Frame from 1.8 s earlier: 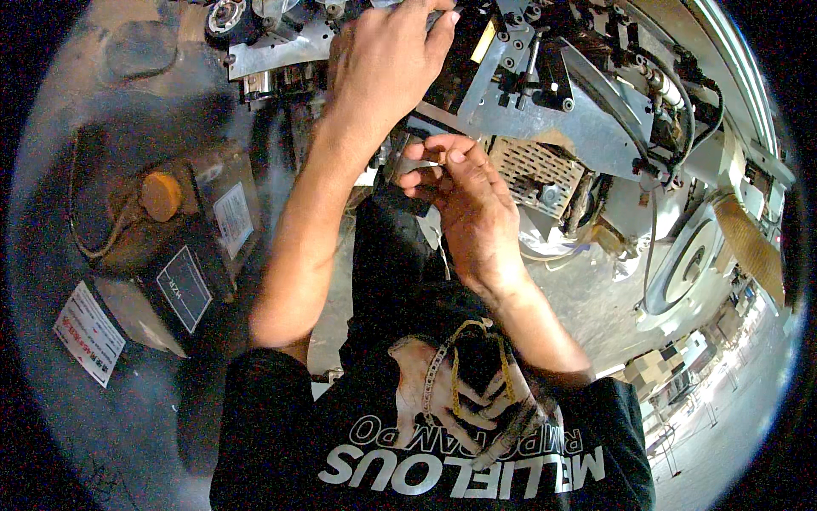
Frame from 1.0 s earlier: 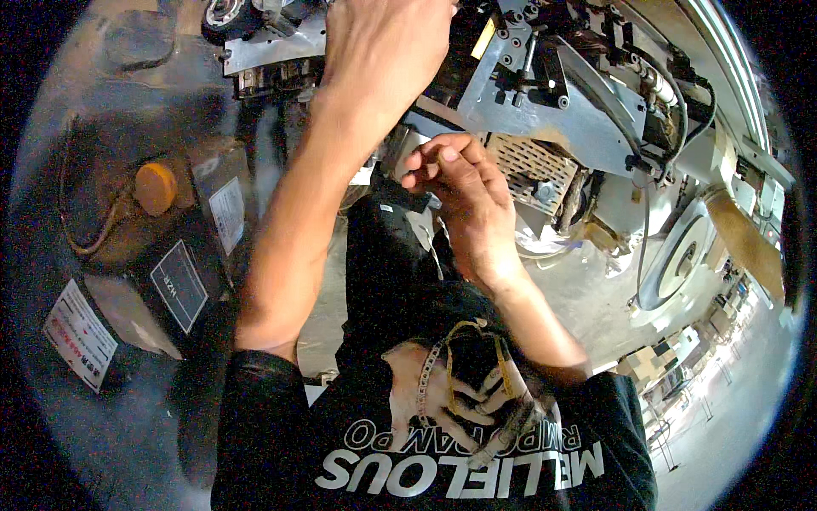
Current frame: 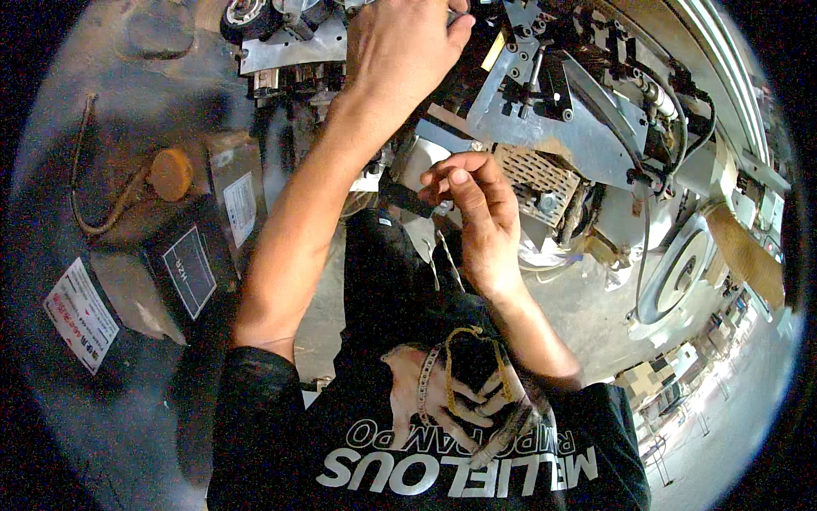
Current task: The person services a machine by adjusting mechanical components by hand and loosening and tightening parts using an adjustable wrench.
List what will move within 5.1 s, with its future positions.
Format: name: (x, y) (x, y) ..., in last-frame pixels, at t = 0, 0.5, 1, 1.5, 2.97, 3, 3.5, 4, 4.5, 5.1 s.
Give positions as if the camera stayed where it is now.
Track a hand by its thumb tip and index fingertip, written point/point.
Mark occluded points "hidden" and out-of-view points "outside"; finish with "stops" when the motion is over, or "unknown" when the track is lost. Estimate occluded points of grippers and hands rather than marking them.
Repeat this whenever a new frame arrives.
adjustable wrench with dark handle: hidden (438, 6) (468, 13) (464, 12) hidden hidden (443, 30) (446, 31) hidden hidden
left hand: (459, 18)/(438, 18) outside (480, 12)/(464, 6) (466, 25)/(454, 13) (475, 2)/outside outside (450, 39)/(435, 32) (441, 36)/(430, 22) (458, 14)/(449, 8) (469, 2)/outside
right hand: (456, 171)/(441, 172) (484, 167)/(468, 167) (471, 165)/(456, 166) (479, 165)/(463, 167) (463, 138)/(459, 132) (464, 138)/(459, 131) (457, 131)/(464, 95) (470, 49)/(448, 39) (460, 40)/(454, 23) (472, 23)/(456, 16)

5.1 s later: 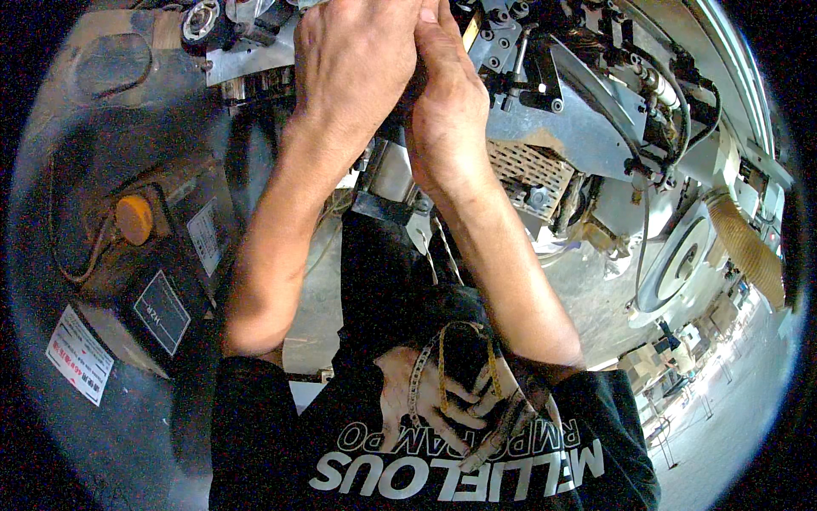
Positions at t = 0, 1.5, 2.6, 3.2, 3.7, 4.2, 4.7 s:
adjustable wrench with dark handle: hidden (427, 223) (456, 225) (447, 231) (455, 242) (467, 241) (445, 232)
left hand: outside (367, 244)/(365, 235) (453, 253)/(436, 256) (449, 256)/(433, 254) (455, 266)/(442, 261) (465, 266)/(451, 261) (444, 258)/(436, 253)
right hand: (438, 14)/(426, 5) (500, 167)/(493, 167) (478, 183)/(476, 172) (474, 183)/(462, 174) (607, 131)/(642, 121) (591, 97)/(625, 104) (606, 119)/(625, 102)

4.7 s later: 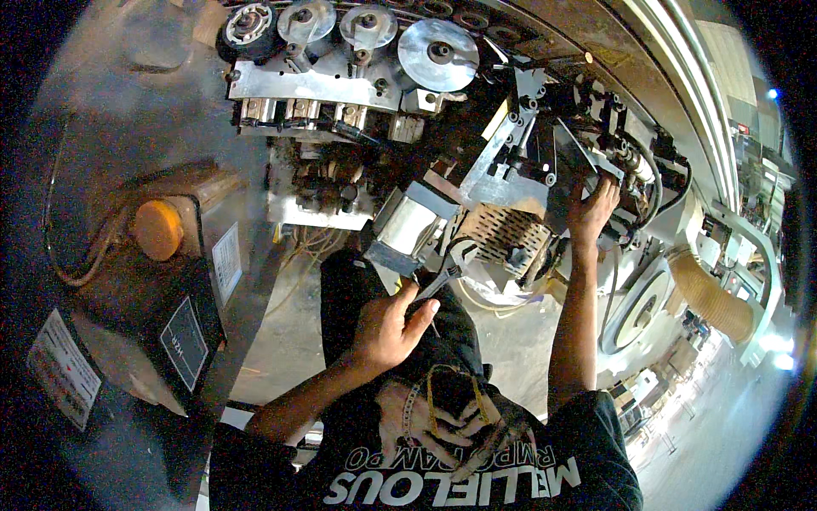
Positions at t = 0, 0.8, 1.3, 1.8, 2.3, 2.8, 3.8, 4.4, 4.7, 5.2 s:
adjustable wrench with dark handle: (437, 282) (442, 283) (447, 285) (434, 286) (435, 284) (404, 298) (348, 259) (351, 267) (352, 240) (299, 183)
left hand: (435, 306)/(425, 301) (440, 306)/(425, 303) (447, 308)/(435, 303) (434, 308)/(425, 299) (440, 302)/(428, 298) (408, 292)/(389, 291) (365, 274)/(346, 254) (375, 273)/(355, 263) (373, 253)/(354, 242) (329, 216)/(325, 222)
right hand: (584, 187)/(604, 173) (573, 173)/(599, 173) (569, 174)/(606, 173) (571, 163)/(597, 165) (555, 164)/(590, 170) (548, 171)/(587, 179) (549, 183)/(593, 184) (558, 178)/(599, 183) (558, 199)/(586, 195) (553, 182)/(572, 170)

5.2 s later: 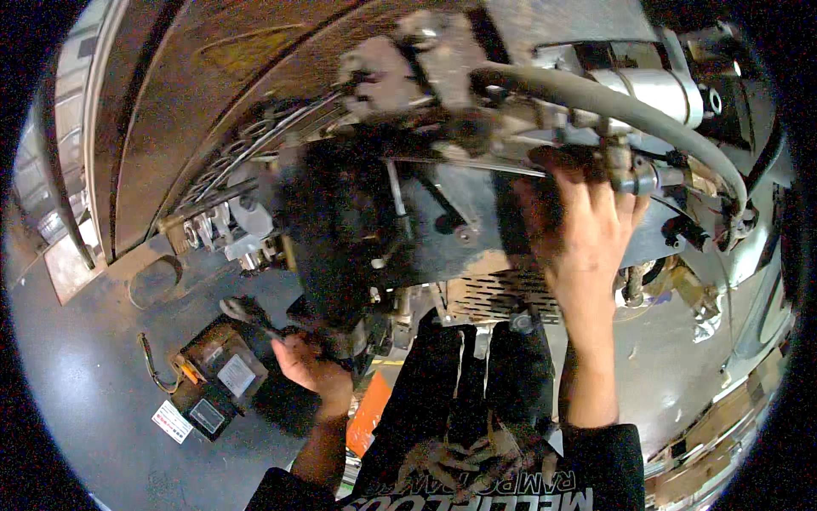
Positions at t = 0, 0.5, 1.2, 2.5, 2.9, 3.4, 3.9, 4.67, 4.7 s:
adjustable wrench with dark handle: (260, 324) (250, 328) (250, 327) (260, 326) (255, 323) (250, 322) (250, 323) (296, 327) (295, 322)
left hand: (288, 339)/(301, 336) (275, 339)/(282, 328) (276, 339)/(287, 333) (280, 335)/(294, 334) (282, 337)/(293, 333) (278, 338)/(287, 327) (280, 338)/(287, 329) (286, 340)/(291, 331) (293, 332)/(297, 323)
right hand: (534, 194)/(552, 159) (515, 190)/(518, 164) (508, 214)/(499, 186) (497, 201)/(508, 167) (485, 198)/(507, 164) (486, 191)/(508, 154) (482, 196)/(506, 163) (534, 172)/(572, 125) (539, 174)/(576, 125)

